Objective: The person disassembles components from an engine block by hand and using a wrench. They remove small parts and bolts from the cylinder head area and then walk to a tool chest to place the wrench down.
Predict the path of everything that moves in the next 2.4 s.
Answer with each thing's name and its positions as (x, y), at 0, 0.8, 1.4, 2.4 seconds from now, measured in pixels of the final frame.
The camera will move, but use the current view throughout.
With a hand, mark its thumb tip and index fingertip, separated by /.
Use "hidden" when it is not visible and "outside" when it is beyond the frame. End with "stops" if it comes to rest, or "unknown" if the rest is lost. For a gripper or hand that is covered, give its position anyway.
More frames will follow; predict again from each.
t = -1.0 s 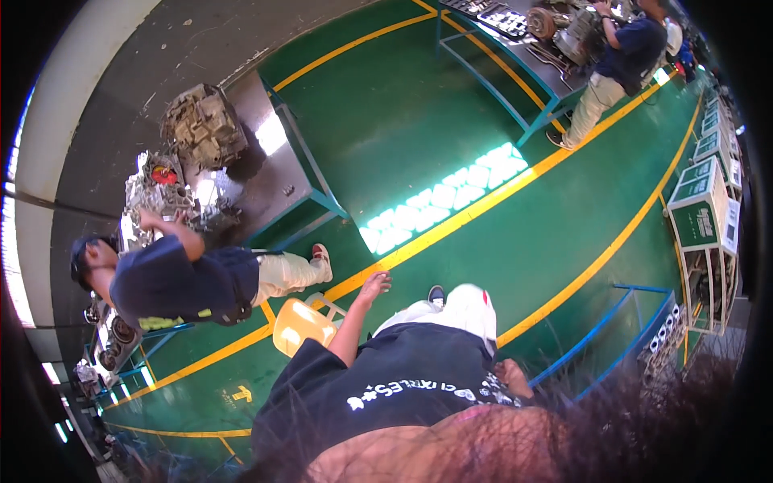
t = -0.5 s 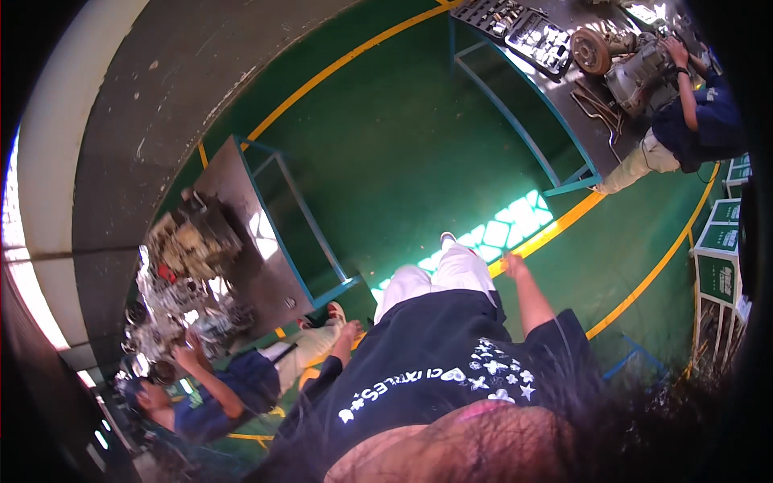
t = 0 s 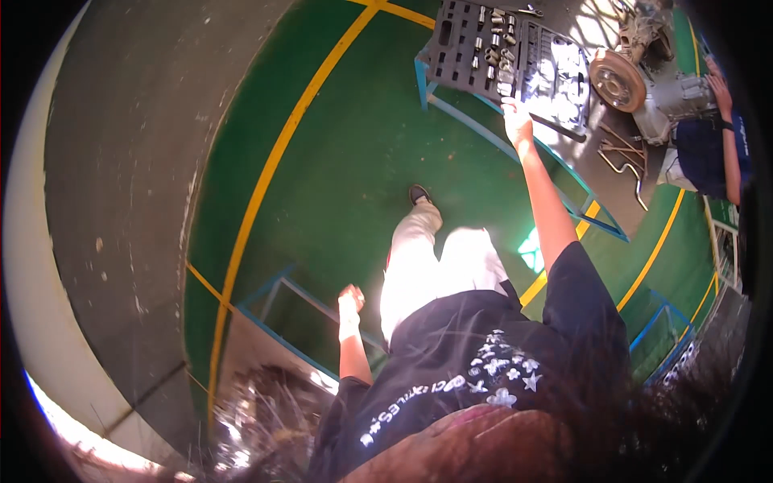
left hand: (352, 280)/(358, 276) (341, 47)/(346, 53) outside outside
right hand: (513, 107)/(512, 99) (489, 53)/(491, 56) outside (515, 15)/(525, 23)

